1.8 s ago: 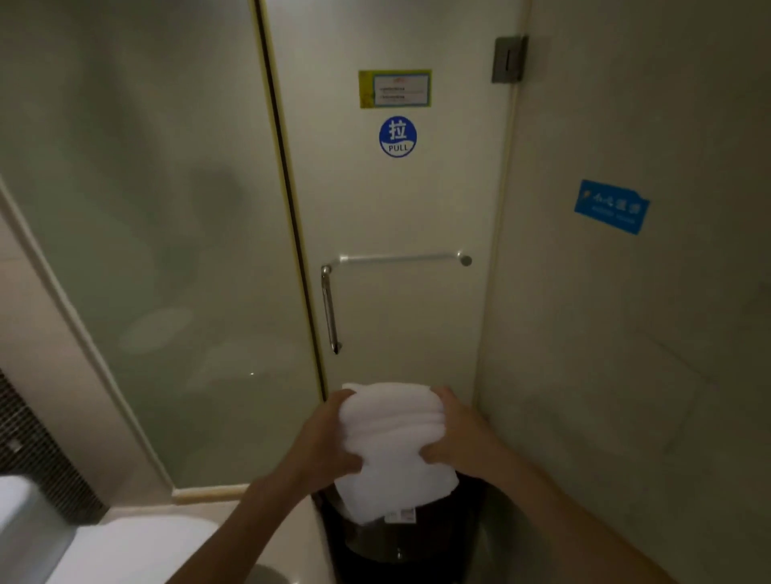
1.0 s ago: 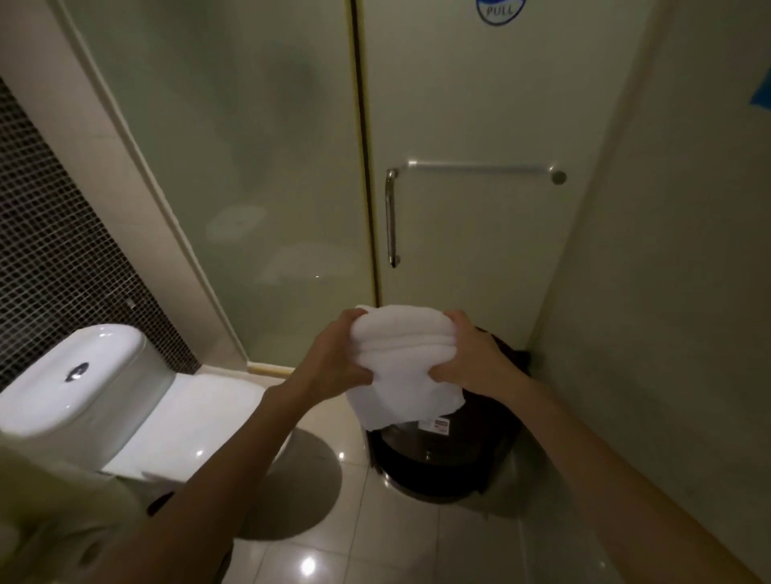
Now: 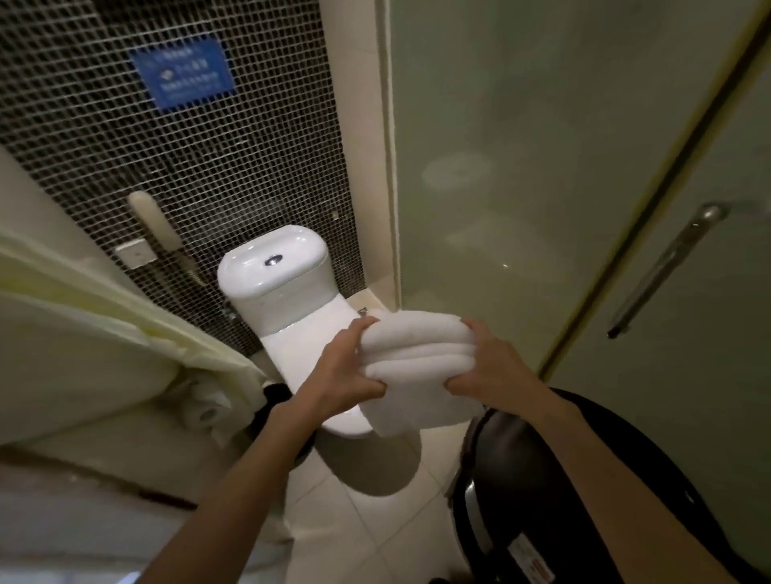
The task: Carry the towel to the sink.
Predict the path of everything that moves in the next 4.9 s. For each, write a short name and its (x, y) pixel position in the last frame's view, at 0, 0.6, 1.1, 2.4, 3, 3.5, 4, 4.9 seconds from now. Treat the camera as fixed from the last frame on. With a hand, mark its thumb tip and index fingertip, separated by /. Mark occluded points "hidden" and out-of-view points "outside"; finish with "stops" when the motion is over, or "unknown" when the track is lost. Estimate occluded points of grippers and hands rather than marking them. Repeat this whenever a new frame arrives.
white hand towel: (416, 334) (191, 517) outside hidden hidden hidden hidden hidden
folded white towel stack: (417, 391) (243, 565) outside hidden hidden hidden hidden hidden
left hand: (383, 386)/(381, 322) outside/(133, 557) outside unknown
right hand: (445, 380)/(455, 317) (262, 530)/(220, 458) outside unknown

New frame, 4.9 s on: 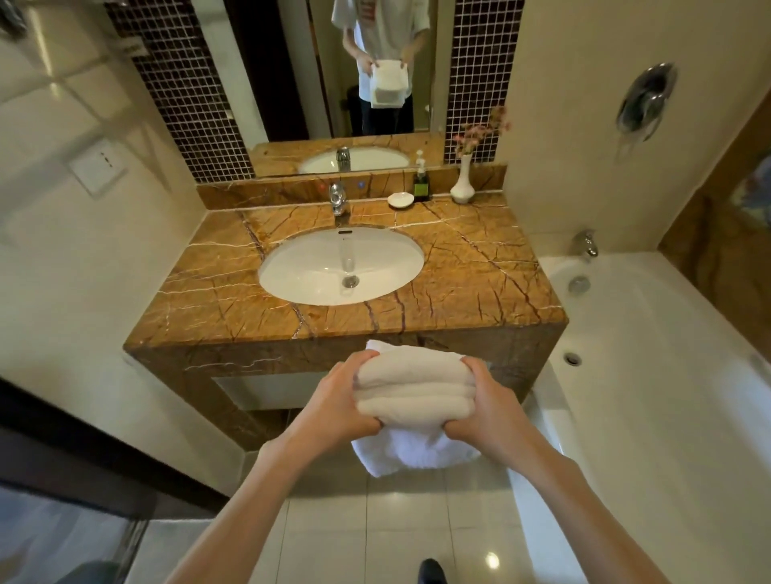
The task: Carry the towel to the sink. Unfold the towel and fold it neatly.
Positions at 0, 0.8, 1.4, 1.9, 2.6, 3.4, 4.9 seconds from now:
white hand towel: (414, 367) (439, 258) (450, 221) (470, 196) (475, 170) (471, 221) (475, 211)
folded white towel stack: (414, 424) (439, 284) (447, 237) (471, 207) (477, 179) (465, 215) (466, 206)
left hand: (381, 421)/(379, 351) (417, 283)/(415, 240) (430, 237)/(428, 203) (452, 209)/(452, 177) (458, 188)/(457, 159) (463, 227)/(453, 217) (459, 195)/(458, 195)
right hand: (443, 423)/(452, 354) (459, 284)/(465, 243) (466, 241)/(471, 207) (488, 207)/(491, 181) (484, 182)/(498, 159) (482, 238)/(496, 221) (495, 200)/(499, 192)

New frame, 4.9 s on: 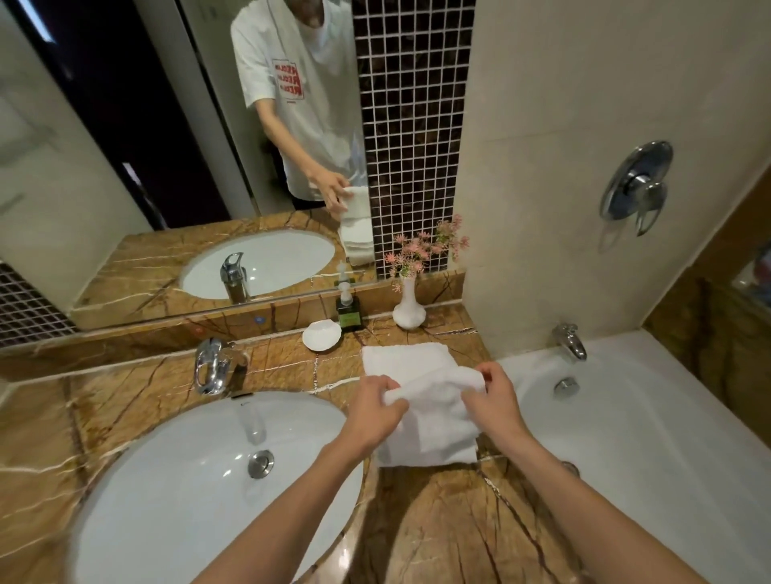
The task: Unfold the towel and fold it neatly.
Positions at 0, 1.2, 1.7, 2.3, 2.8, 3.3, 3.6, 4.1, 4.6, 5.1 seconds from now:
white hand towel: (434, 397) (441, 450) (436, 446) (436, 446) (434, 439) (437, 438) (440, 430) (446, 441) (450, 462) (450, 479)
left hand: (404, 395)/(403, 392) (452, 556)/(428, 517) (421, 500)/(417, 473) (406, 425)/(384, 395) (396, 394)/(380, 375) (394, 347)/(396, 353) (397, 347)/(400, 344) (395, 357)/(414, 343) (394, 375)/(426, 363) (387, 395)/(410, 390)
right hand: (464, 392)/(469, 376) (501, 531)/(490, 508) (481, 508)/(471, 482) (450, 413)/(452, 383) (443, 382)/(449, 356) (449, 377)/(449, 362) (449, 358)/(447, 321) (445, 363)/(403, 346) (436, 396)/(424, 388) (441, 415)/(461, 419)

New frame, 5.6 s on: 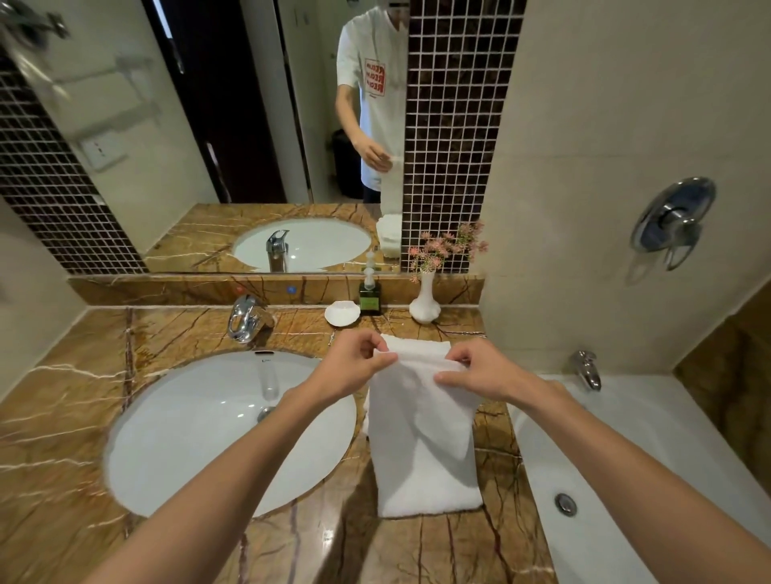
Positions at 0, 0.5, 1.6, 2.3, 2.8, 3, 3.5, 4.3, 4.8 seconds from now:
white hand towel: (423, 437) (426, 438) (426, 434) (427, 433) (391, 422) (331, 434) (125, 511) outside (39, 531)
left hand: (398, 354)/(390, 357) (398, 354)/(394, 353) (392, 355)/(381, 350) (401, 356)/(396, 342) (323, 348)/(323, 345) (218, 370)/(215, 374) outside outside outside
right hand: (431, 376)/(443, 382) (459, 387)/(462, 374) (458, 351)/(460, 353) (469, 354)/(474, 355) (398, 314)/(393, 311) (304, 315)/(295, 316) (42, 413)/(32, 421) outside outside

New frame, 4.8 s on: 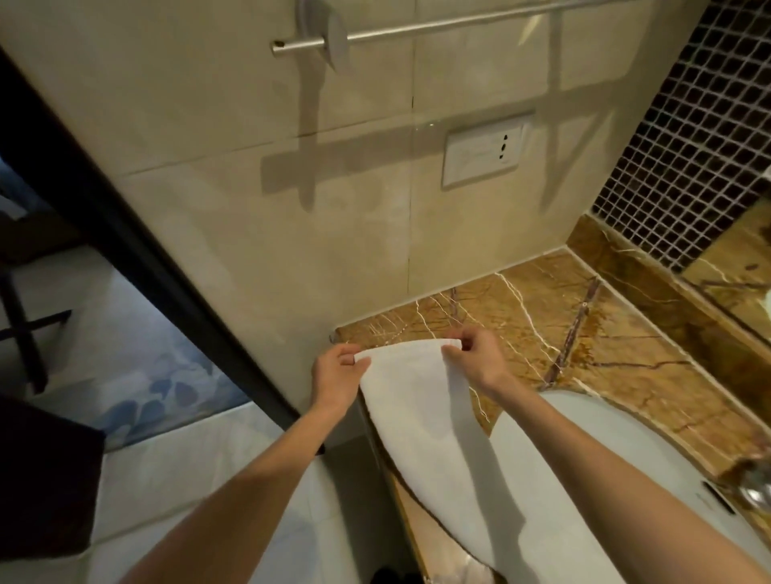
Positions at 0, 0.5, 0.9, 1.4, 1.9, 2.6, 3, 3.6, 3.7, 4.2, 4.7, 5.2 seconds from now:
white hand towel: (443, 464) (445, 451) (448, 457) (456, 451) (455, 466) (471, 479) (469, 478) (466, 493) (466, 495) (469, 502) (483, 544) (483, 575)
left hand: (367, 360)/(361, 350) (379, 365)/(377, 359) (383, 380)/(383, 374) (421, 426)/(420, 397) (456, 510)/(444, 471) (465, 507)/(466, 514) (489, 542)/(470, 506) (471, 534)/(468, 514) (470, 534)/(468, 520) (497, 574)/(471, 530) outside/(484, 582) outside
right hand: (446, 347)/(441, 343) (434, 353)/(436, 339) (417, 361)/(441, 332) (488, 432)/(493, 426) (508, 492)/(508, 480) (526, 489)/(530, 507) (524, 477)/(525, 491) (539, 496)/(533, 509) (552, 512)/(542, 527) (542, 519)/(551, 549) (549, 533)/(537, 542) outside

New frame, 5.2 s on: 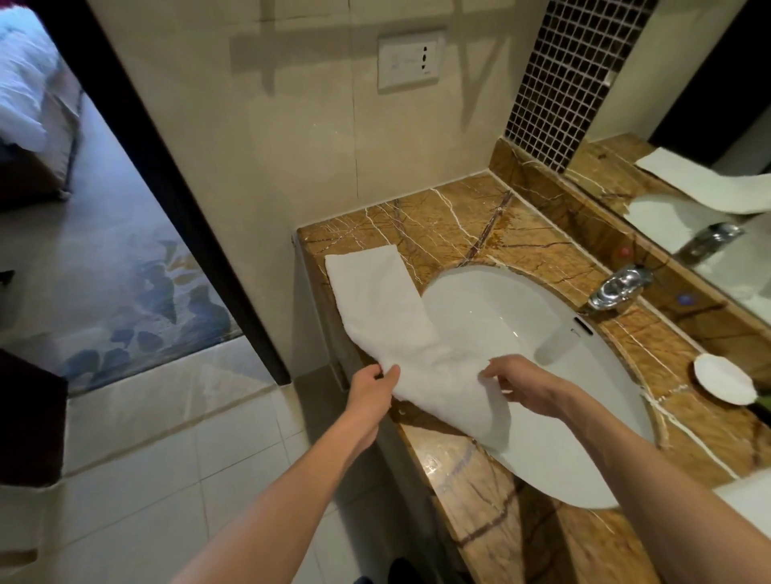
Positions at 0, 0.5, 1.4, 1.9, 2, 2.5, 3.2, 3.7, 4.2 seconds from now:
white hand towel: (410, 349) (414, 357) (424, 395) (429, 409) (429, 415) (443, 446) (452, 456) (464, 472) (461, 476)
left hand: (396, 363)/(399, 365) (423, 402)/(419, 393) (396, 412)/(387, 389) (409, 436)/(394, 400) (413, 443)/(397, 404) (433, 495)/(412, 433) (451, 537)/(416, 461) (468, 564)/(424, 478) outside/(469, 558)
right hand: (480, 374)/(474, 369) (475, 378)/(472, 387) (481, 388)/(474, 396) (504, 424)/(490, 429) (509, 435)/(492, 433) (516, 478)/(498, 450) (544, 517)/(528, 510) (566, 557)/(554, 542) outside/(576, 578)

